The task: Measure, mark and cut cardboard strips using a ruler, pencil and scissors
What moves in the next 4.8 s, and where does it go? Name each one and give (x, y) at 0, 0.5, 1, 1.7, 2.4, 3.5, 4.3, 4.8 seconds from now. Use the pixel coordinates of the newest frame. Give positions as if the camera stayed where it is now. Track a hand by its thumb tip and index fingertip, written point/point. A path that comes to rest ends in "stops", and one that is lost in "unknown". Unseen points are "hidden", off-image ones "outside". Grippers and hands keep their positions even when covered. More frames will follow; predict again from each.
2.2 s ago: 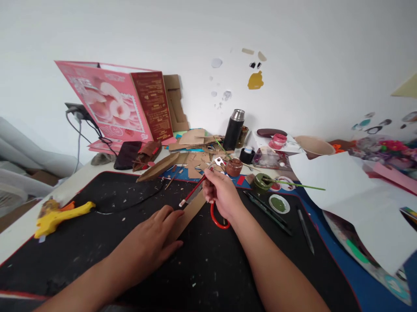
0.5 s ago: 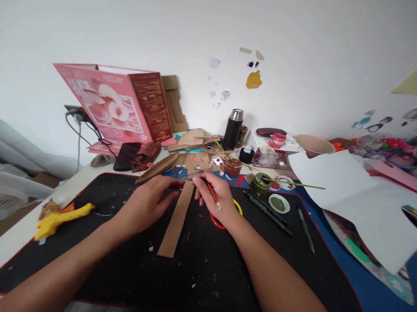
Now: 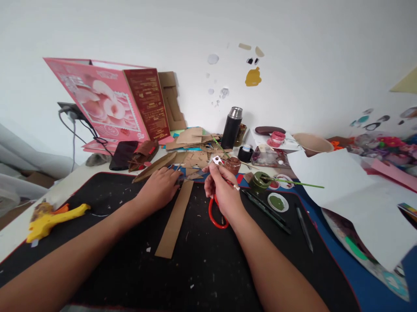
red pencil: (227, 179) (223, 181) (217, 181) (200, 202) (201, 202) (207, 195) (204, 195) (202, 200)
long brown cardboard strip: (175, 218) (175, 218) (175, 218) (175, 218) (179, 217) (188, 216) stops
clear plastic ruler: hidden hidden (173, 202) (172, 210) (176, 209) (202, 222) (192, 215) (184, 216)
left hand: (177, 184)/(183, 177) (169, 186)/(175, 186) (176, 231)/(186, 218) (176, 218)/(186, 197) (182, 242)/(186, 219) (210, 238)/(212, 220) (182, 223)/(202, 219) (170, 213)/(188, 206)
right hand: (209, 161)/(204, 173) (206, 163)/(200, 175) (201, 168)/(196, 179) (187, 189)/(188, 192) (187, 189)/(186, 188) (192, 182)/(189, 184) (190, 185)/(189, 187) (188, 189)/(186, 189)

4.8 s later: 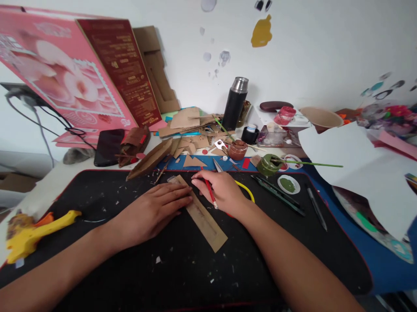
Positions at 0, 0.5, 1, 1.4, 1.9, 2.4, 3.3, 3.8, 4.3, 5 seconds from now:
red pencil: (210, 192) (209, 190) (209, 189) (212, 189) (208, 197) (212, 190) (209, 196) (216, 182) (211, 189) (208, 193)
clear plastic ruler: (194, 211) (197, 211) (196, 212) (158, 185) (163, 183) (176, 177) (170, 192) (192, 224) (196, 219) (194, 211)
left hand: (177, 210)/(196, 200) (191, 208)/(198, 201) (181, 208)/(185, 216) (161, 192)/(160, 192) (174, 188)/(170, 188) (156, 201)/(153, 204) (151, 197)/(165, 187) (175, 226)/(195, 224) (176, 222)/(194, 217) (179, 215)/(189, 209)
right hand: (193, 181)/(191, 181) (193, 182)/(190, 181) (193, 182)/(191, 181) (192, 180)/(191, 186) (182, 194)/(187, 202) (189, 183)/(194, 193) (181, 196)/(190, 207) (195, 173)/(196, 183) (188, 183)/(192, 193) (186, 186)/(187, 195)

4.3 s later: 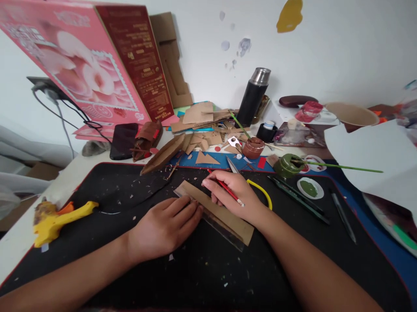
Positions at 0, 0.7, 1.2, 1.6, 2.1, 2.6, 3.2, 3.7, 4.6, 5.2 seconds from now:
clear plastic ruler: (210, 219) (208, 211) (207, 209) (207, 209) (207, 210) (207, 210) (207, 209) (208, 211) stops
left hand: (189, 221)/(208, 216) (193, 214)/(202, 208) (192, 211)/(202, 207) (193, 210)/(203, 205) (193, 211)/(205, 203) (194, 212)/(204, 205) (191, 213)/(202, 204) (190, 218)/(202, 206) stops
right hand: (202, 181)/(206, 192) (200, 184)/(200, 193) (200, 186)/(199, 193) (199, 186)/(199, 193) (199, 187)/(198, 193) (200, 182)/(197, 188) (204, 175)/(197, 192) stops

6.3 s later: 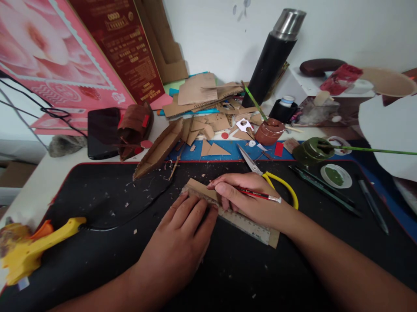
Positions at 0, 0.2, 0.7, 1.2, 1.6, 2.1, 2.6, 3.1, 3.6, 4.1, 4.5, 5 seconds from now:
red pencil: (248, 192) (248, 192) (251, 189) (250, 187) (251, 182) (248, 185) (249, 182) (248, 184) stops
right hand: (214, 185)/(209, 196) (215, 185)/(208, 195) (218, 180)/(209, 194) (216, 179)/(213, 194) (218, 178)/(216, 199) (216, 181)/(214, 196) (217, 179)/(218, 198) (216, 181)/(216, 199) (214, 182)/(217, 203) (214, 182)/(219, 204) stops

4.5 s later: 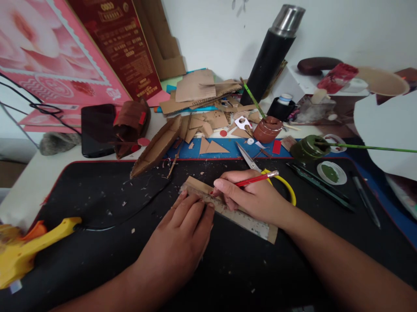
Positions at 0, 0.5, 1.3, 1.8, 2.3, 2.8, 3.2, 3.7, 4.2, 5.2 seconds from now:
red pencil: (246, 182) (247, 182) (251, 174) (248, 171) (247, 172) (248, 173) (248, 174) (254, 167) (256, 158) (267, 146)
long brown cardboard strip: (229, 210) (229, 210) (229, 210) (229, 210) (229, 210) (229, 210) (229, 210) (231, 214) (225, 205) (218, 211)
clear plastic ruler: (223, 212) (223, 212) (223, 213) (222, 213) (222, 213) (222, 212) (225, 214) (225, 214) (220, 205) (242, 209)
left hand: (205, 222)/(215, 207) (206, 222)/(215, 207) (207, 222)/(214, 208) (209, 227)/(212, 210) (209, 226)/(213, 209) (210, 228)/(213, 209) (212, 227)/(214, 210) (217, 219)/(221, 192) (212, 210)/(209, 193) (245, 217)/(239, 198)
right hand: (213, 180)/(222, 204) (214, 180)/(220, 203) (219, 168)/(218, 187) (219, 165)/(216, 184) (218, 167)/(215, 183) (218, 169)/(215, 184) (220, 171)/(215, 186) (227, 159)/(222, 176) (232, 152)/(227, 167) (243, 137)/(238, 154)

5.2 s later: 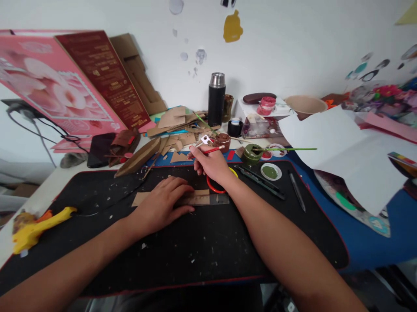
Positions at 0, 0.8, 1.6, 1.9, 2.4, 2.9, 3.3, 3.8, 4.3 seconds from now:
red pencil: (208, 152) (199, 162) (198, 164) (198, 163) (199, 166) (198, 167) (199, 166) (205, 158) (210, 154)
long brown cardboard strip: (171, 198) (139, 197) (138, 202) (132, 193) (170, 164) (174, 164) (170, 165) (176, 197) (197, 200)
clear plastic ruler: (194, 199) (161, 195) (157, 195) (145, 164) (156, 147) (151, 142) (147, 143) (166, 156) (157, 177)
left hand: (194, 205)/(193, 192) (158, 201)/(161, 188) (153, 199)/(151, 198) (152, 176)/(141, 172) (161, 137)/(156, 144) (163, 147)/(153, 145) (156, 152)/(142, 148) (162, 173)/(157, 162) (168, 168)/(170, 164)
right hand: (190, 146)/(189, 158) (179, 161)/(181, 172) (179, 162)/(180, 173) (179, 162)/(180, 172) (173, 162)/(178, 170) (177, 168)/(181, 175) (176, 166)/(182, 175) (183, 149)/(185, 161) (183, 148)/(190, 162)

